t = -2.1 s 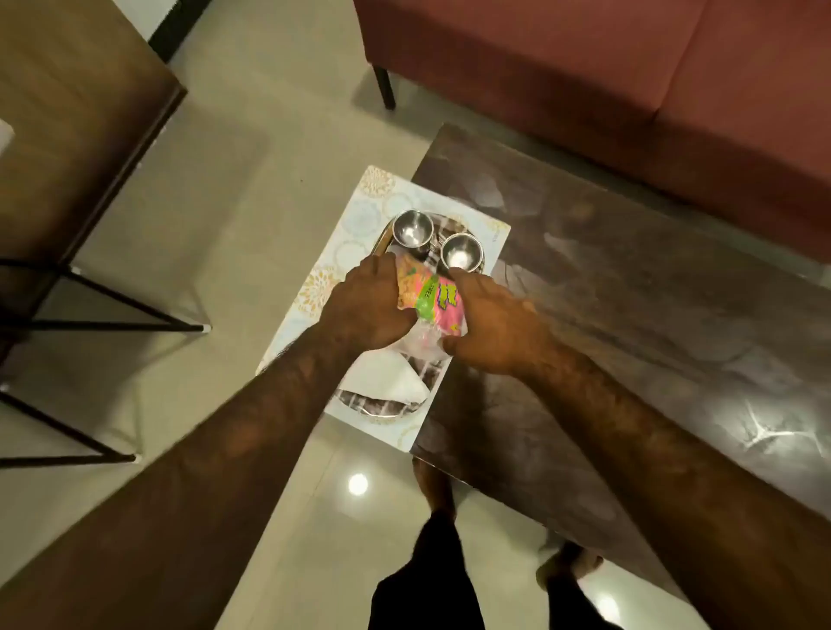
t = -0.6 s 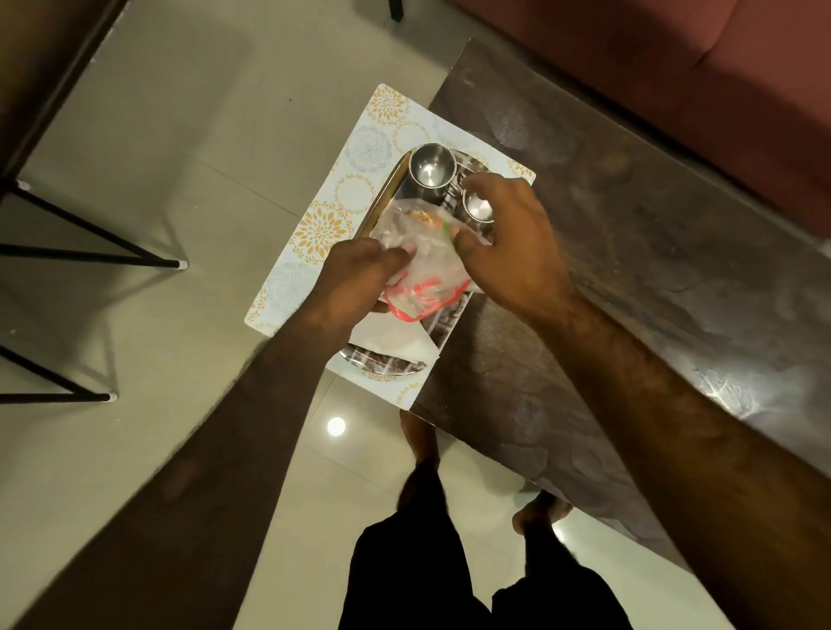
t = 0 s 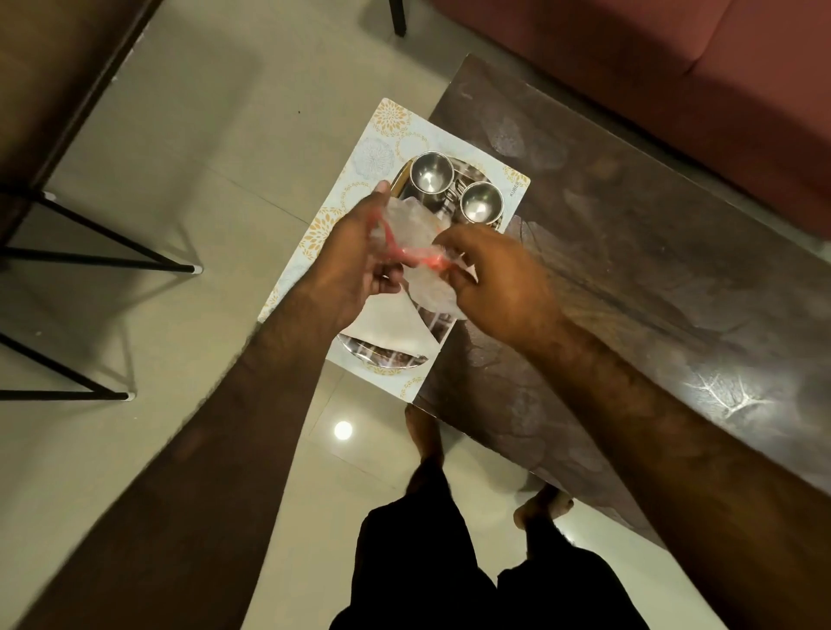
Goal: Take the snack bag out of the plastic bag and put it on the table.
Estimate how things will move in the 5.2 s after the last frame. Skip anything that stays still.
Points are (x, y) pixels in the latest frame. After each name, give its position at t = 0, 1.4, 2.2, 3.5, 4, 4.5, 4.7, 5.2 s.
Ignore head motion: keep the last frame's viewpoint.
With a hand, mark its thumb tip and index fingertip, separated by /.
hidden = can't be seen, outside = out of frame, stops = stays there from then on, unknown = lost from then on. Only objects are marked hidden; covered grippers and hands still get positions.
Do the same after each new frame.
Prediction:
clear plastic bag with red rim: (421, 253) (437, 234) (445, 186) (430, 159) (493, 314) (440, 204) (449, 204) (481, 203)
orange Kurkure snack packet: hidden (440, 236) (420, 247) (412, 254) (433, 244) (607, 264) (569, 306) (522, 281)
pink and green snack packet: hidden hidden (443, 295) hidden hidden (444, 243) (453, 242) (476, 236)
left hand: (381, 185)/(407, 221) (385, 236)/(379, 200) (411, 276)/(383, 154) (389, 212)/(385, 152) (367, 151)/(407, 173) (388, 226)/(381, 146) (399, 238)/(396, 144) (420, 242)/(429, 141)
right hand: (445, 264)/(436, 242) (518, 204)/(489, 192) (428, 274)/(423, 216) (422, 255)/(417, 206) (466, 248)/(456, 197) (628, 279)/(638, 241) (591, 320)/(589, 291) (547, 296)/(531, 275)

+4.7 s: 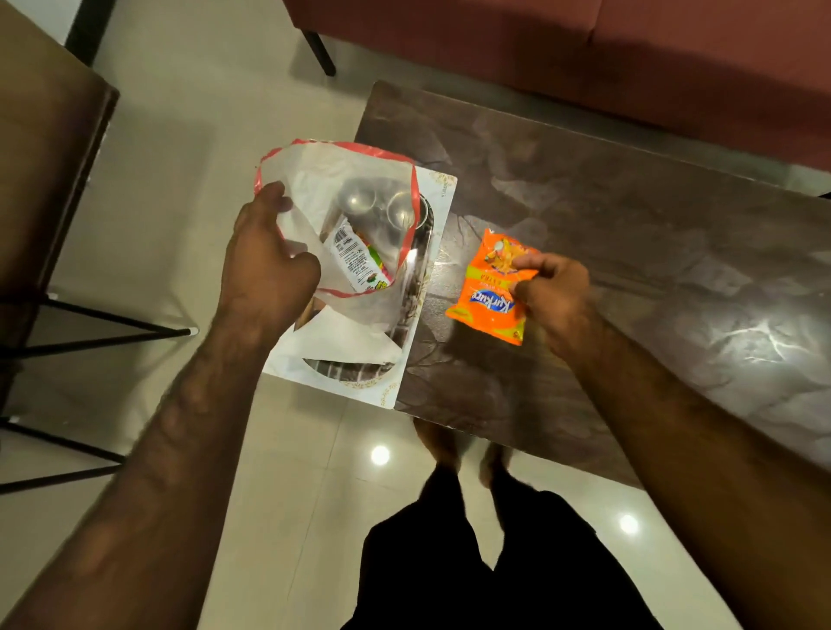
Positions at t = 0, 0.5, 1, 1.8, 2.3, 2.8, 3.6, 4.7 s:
clear plastic bag with red rim: (344, 223) (376, 215) (380, 214) (364, 219) (338, 219) (325, 288) (272, 220) (313, 215)
orange Kurkure snack packet: (496, 286) (464, 273) stops
pink and green snack packet: (357, 255) (380, 245) (381, 243) (359, 286) (336, 288) (278, 241) (332, 229) (435, 325)
left hand: (305, 263)/(283, 185) (326, 262)/(311, 175) (334, 269)/(319, 175) (291, 293)/(288, 195) (286, 289)/(270, 195) (284, 261)/(299, 199) (254, 232)/(265, 208) (262, 263)/(261, 172)
right hand: (519, 294)/(514, 267) (490, 281)/(473, 265) (496, 222)/(481, 204) (325, 250)/(357, 242) (316, 245)/(338, 240) (274, 203)/(298, 219) (353, 236)/(381, 203) (462, 329)/(449, 314)

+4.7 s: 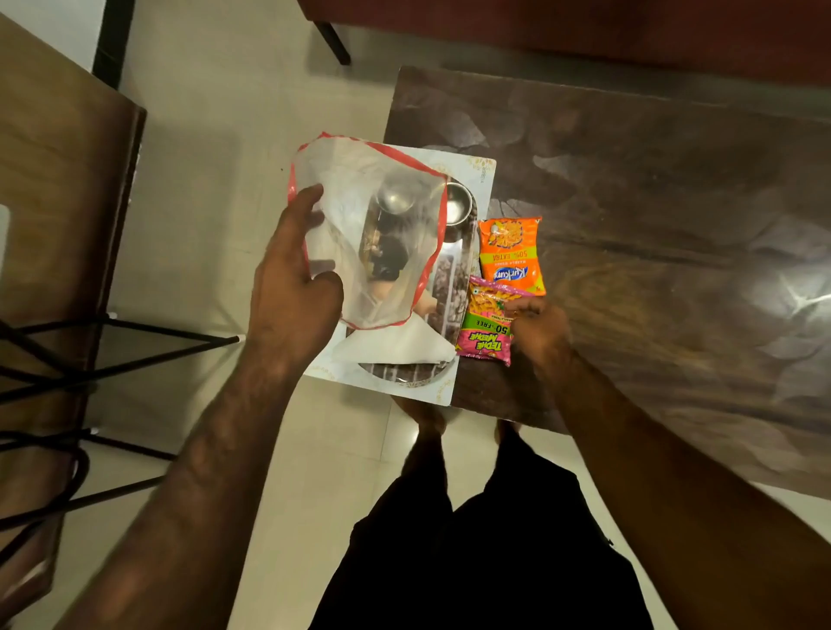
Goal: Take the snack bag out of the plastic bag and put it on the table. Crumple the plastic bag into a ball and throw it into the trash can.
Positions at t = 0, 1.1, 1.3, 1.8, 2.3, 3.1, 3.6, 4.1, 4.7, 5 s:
clear plastic bag with red rim: (370, 227) (372, 235) (399, 251) (409, 279) (386, 245) (589, 186) (768, 240) outside outside outside
left hand: (325, 281)/(317, 190) (419, 308)/(428, 288) (394, 314)/(423, 306) (390, 237)/(403, 207) (368, 249)/(357, 226) (534, 221)/(550, 164) (570, 228)/(640, 206) outside outside outside
right hand: (517, 322)/(503, 308) (374, 262)/(384, 226) (413, 268)/(414, 237) (410, 267)/(399, 230) (362, 251)/(357, 203) (578, 174)/(560, 144) (664, 329)/(681, 102) outside outside outside

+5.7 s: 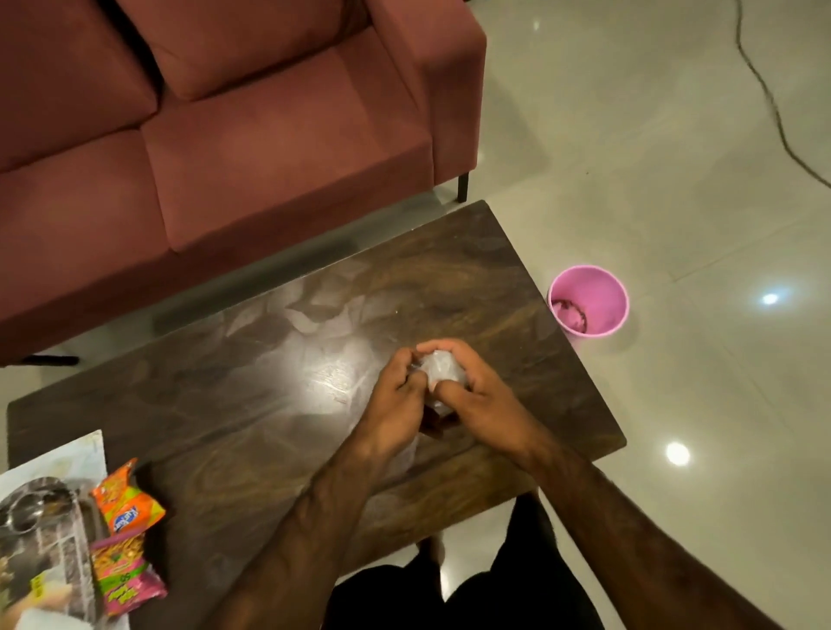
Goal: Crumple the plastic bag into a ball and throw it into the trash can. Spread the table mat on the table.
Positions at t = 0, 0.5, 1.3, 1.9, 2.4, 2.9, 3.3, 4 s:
clear plastic bag with red rim: (440, 373) (594, 297) (602, 282) (586, 273) hidden hidden hidden hidden
left hand: (417, 376)/(434, 365) (597, 311)/(592, 288) (597, 296)/(589, 279) (551, 292)/(540, 249) (369, 395)/(342, 340) (149, 549)/(109, 496) (93, 604)/(64, 572) (82, 615)/(96, 588)
right hand: (434, 383)/(416, 354) (591, 308)/(582, 286) (602, 300)/(621, 271) (563, 282)/(570, 242) (385, 375)/(382, 317) (164, 528)/(153, 457) (98, 563)/(95, 506) (119, 597)/(139, 565)

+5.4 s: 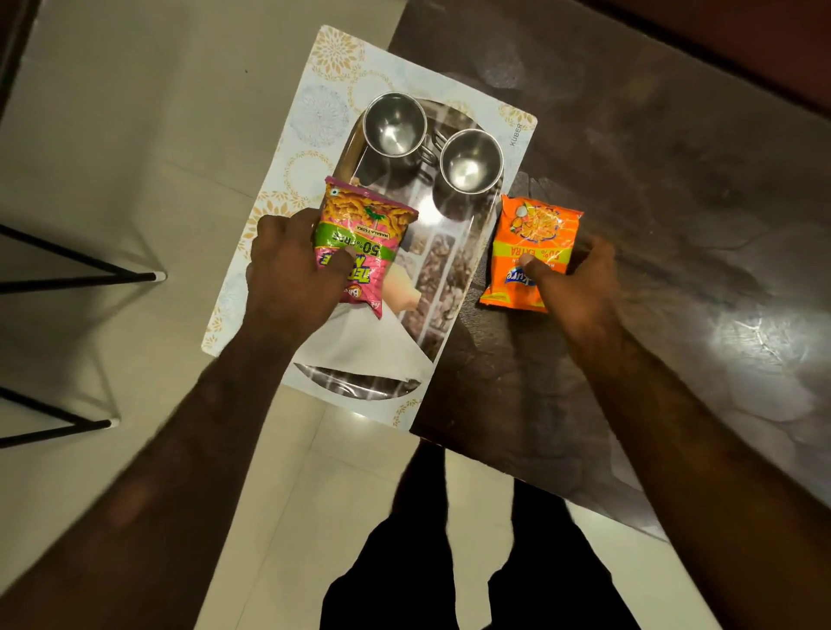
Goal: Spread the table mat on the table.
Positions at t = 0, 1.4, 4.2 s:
orange Kurkure snack packet: (531, 255) (660, 325) (660, 325)
pink and green snack packet: (358, 244) (351, 265) (351, 265)
steel serving tray: (396, 249) (395, 250) outside
left hand: (347, 251)/(321, 219) (291, 225)/(291, 217) unknown
right hand: (521, 257)/(569, 247) (456, 269)/(459, 264) unknown

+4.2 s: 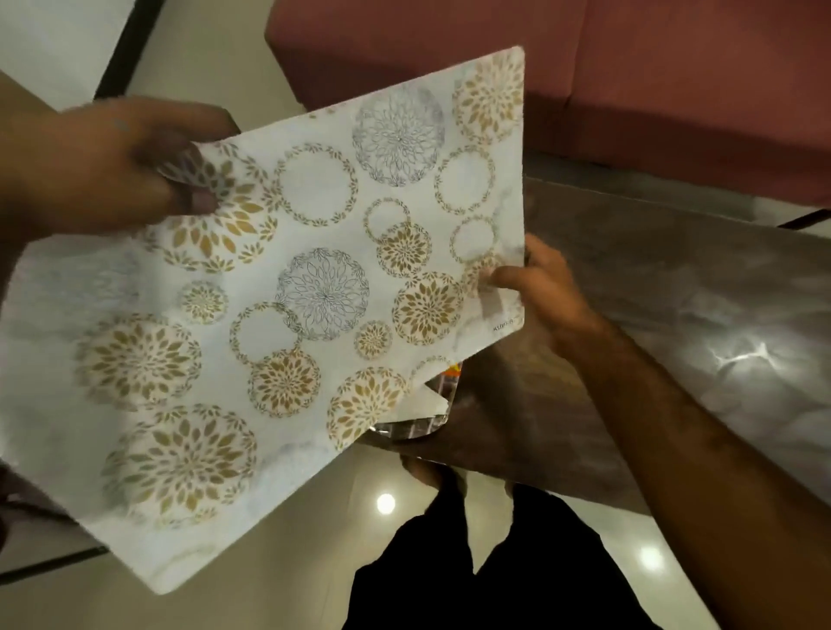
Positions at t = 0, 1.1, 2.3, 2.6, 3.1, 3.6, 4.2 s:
white floral table mat: hidden (586, 314) (666, 338) (669, 326) (673, 329) (677, 330) (724, 335)

